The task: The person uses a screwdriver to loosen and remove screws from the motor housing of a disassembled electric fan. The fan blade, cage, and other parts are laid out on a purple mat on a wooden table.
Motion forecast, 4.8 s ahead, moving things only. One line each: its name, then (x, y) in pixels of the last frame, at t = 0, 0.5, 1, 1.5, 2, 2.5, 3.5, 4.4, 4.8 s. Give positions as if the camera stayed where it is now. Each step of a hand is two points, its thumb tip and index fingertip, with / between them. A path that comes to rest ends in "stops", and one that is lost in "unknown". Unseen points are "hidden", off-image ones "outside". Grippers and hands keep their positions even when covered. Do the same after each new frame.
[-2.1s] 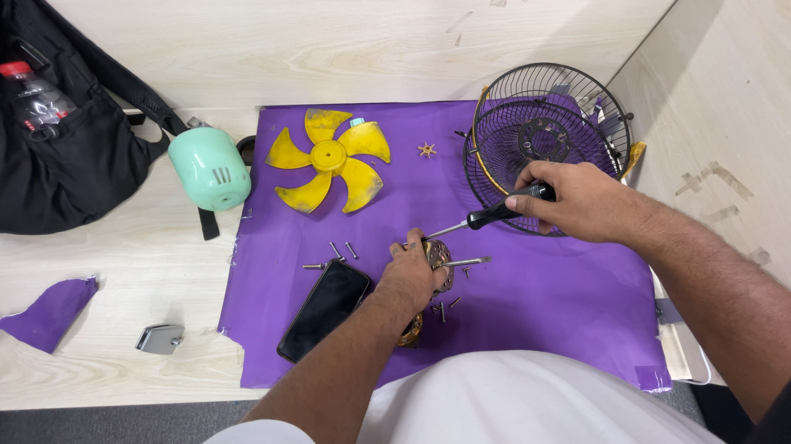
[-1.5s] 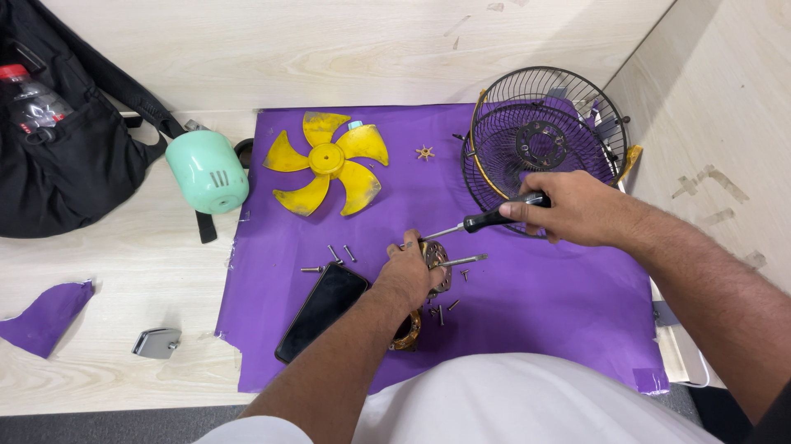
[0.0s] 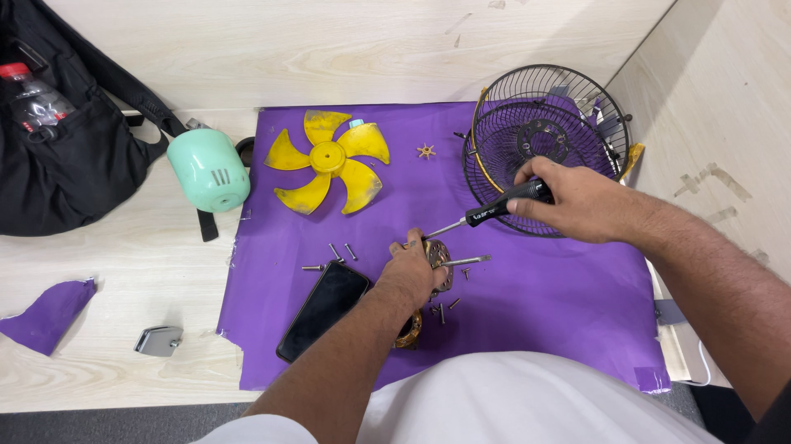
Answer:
left hand: (442, 280)/(433, 250) (428, 288)/(443, 279) (431, 289)/(442, 282) (442, 269)/(418, 242) (423, 292)/(441, 284) (430, 288)/(443, 282) (444, 276)/(414, 240) (425, 290)/(443, 271) (443, 271)/(410, 236)
right hand: (510, 208)/(526, 189) (509, 195)/(535, 185) (515, 214)/(513, 179) (499, 212)/(519, 212) (508, 220)/(516, 180) (501, 214)/(523, 215) (505, 206)/(513, 202) (510, 228)/(515, 198) (500, 218)/(530, 218)

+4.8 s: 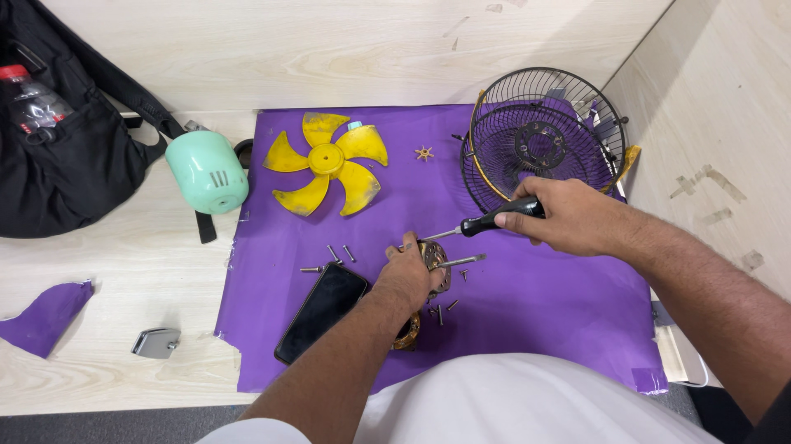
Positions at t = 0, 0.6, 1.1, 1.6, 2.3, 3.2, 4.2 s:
left hand: (441, 274)/(408, 239) (433, 294)/(447, 273) (443, 277)/(412, 242) (445, 276)/(410, 239) (445, 278)/(414, 237) (444, 278)/(412, 238) (443, 282)/(419, 238)
right hand: (497, 222)/(527, 221) (509, 204)/(531, 207) (513, 227)/(518, 198) (513, 230)/(521, 205) (512, 217)/(533, 203) (516, 223)/(525, 190) (521, 201)/(548, 210)

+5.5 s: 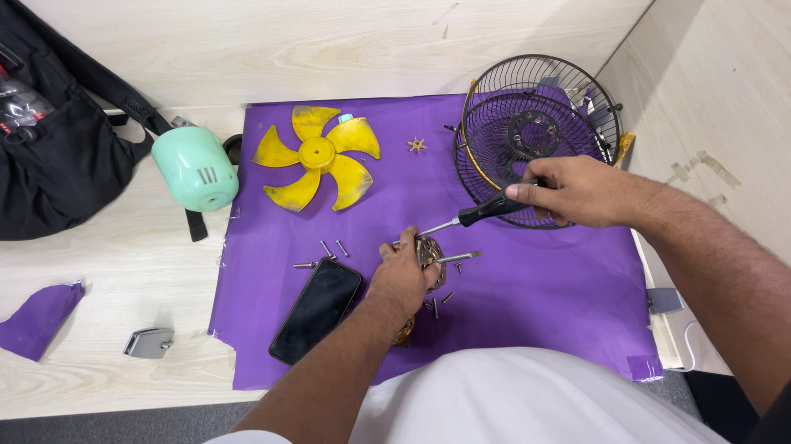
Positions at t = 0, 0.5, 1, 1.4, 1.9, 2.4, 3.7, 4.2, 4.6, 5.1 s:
metal fan motor housing with shaft: (426, 261) (427, 260) (425, 262) (425, 261) (425, 261) (427, 261) (423, 261) (424, 259) (424, 261) (405, 243)
left hand: (438, 268)/(411, 228) (436, 267)/(410, 234) (440, 265)/(413, 228) (437, 266)/(411, 231) (435, 268)/(409, 234) (437, 268)/(411, 233) (434, 264)/(407, 233) (435, 266)/(403, 226) (435, 275)/(402, 225) (416, 261)/(377, 206)
right hand: (509, 193)/(535, 205) (510, 214)/(514, 181) (509, 182)/(536, 213) (510, 208)/(514, 184) (511, 210)/(519, 181) (509, 190)/(530, 205) (499, 205)/(512, 182) (501, 189)/(530, 212) (508, 186)/(538, 216) (501, 203)/(525, 217)

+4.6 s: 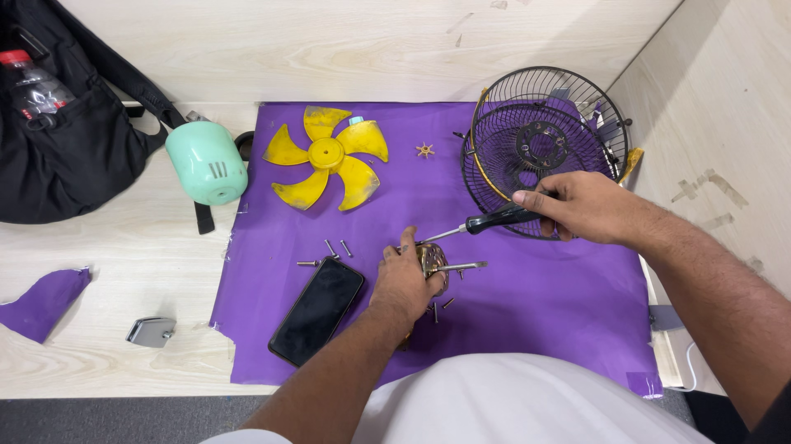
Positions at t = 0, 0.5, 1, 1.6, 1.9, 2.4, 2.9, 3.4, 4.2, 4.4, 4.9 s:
black-handled screwdriver: (487, 220) (480, 219) (481, 236) (479, 238) (472, 233) (469, 223) stops
metal fan motor housing with shaft: (429, 265) (411, 246) (406, 248) stops
left hand: (440, 279)/(409, 228) (421, 265)/(385, 208) (417, 271)/(386, 235) (418, 271)/(383, 233) stops
right hand: (517, 195)/(546, 226) (509, 211)/(533, 227) (515, 250)/(525, 237) (505, 248)/(513, 237) (500, 253)/(513, 237) (496, 238)/(508, 212) (491, 219)/(514, 225) (501, 227)/(524, 231) (499, 239)/(507, 206) (491, 229)/(514, 216) (496, 230)/(513, 216)

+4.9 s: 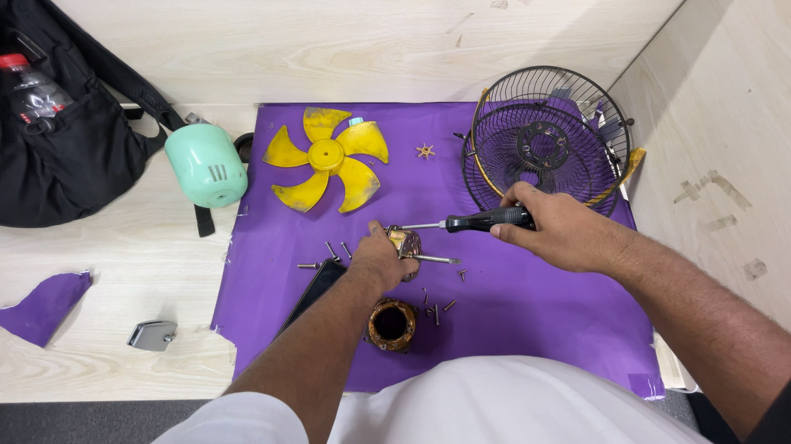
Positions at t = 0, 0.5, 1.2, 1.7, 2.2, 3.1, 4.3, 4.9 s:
black-handled screwdriver: (467, 222) (467, 223) (467, 220) (468, 229) (471, 238) (475, 245) stops
right hand: (493, 231)/(511, 216) (491, 233)/(512, 220) (496, 227)/(513, 214) (491, 239)/(510, 226) (494, 249)/(514, 240) (499, 259)/(519, 248) (505, 268)/(519, 235) (501, 266)/(517, 238)

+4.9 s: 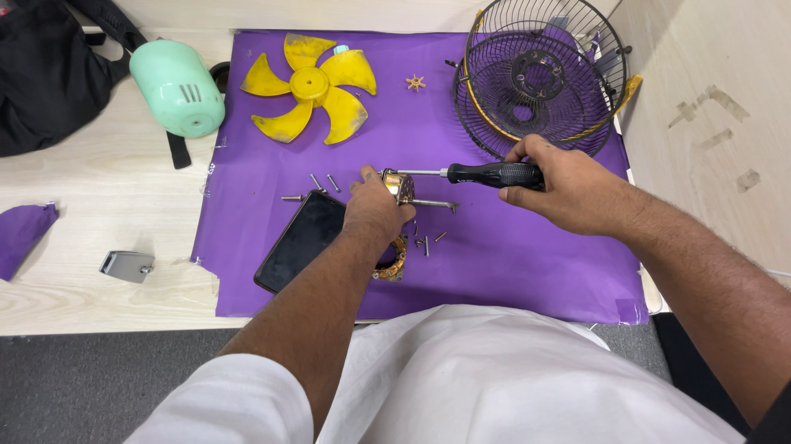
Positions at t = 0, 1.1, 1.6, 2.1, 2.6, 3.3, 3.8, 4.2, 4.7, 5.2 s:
black-handled screwdriver: (470, 174) (472, 165) (469, 159) (473, 160) (474, 159) (481, 157) (479, 159) (479, 158) (481, 164) (481, 166)
right hand: (499, 195)/(516, 167) (499, 184)/(512, 157) (497, 176)/(509, 151) (494, 164)/(510, 159) (499, 172)/(515, 146) (502, 163)/(525, 160) (508, 179)/(522, 150) (502, 165)/(525, 162) (505, 181)/(519, 163) (505, 189)/(516, 160)

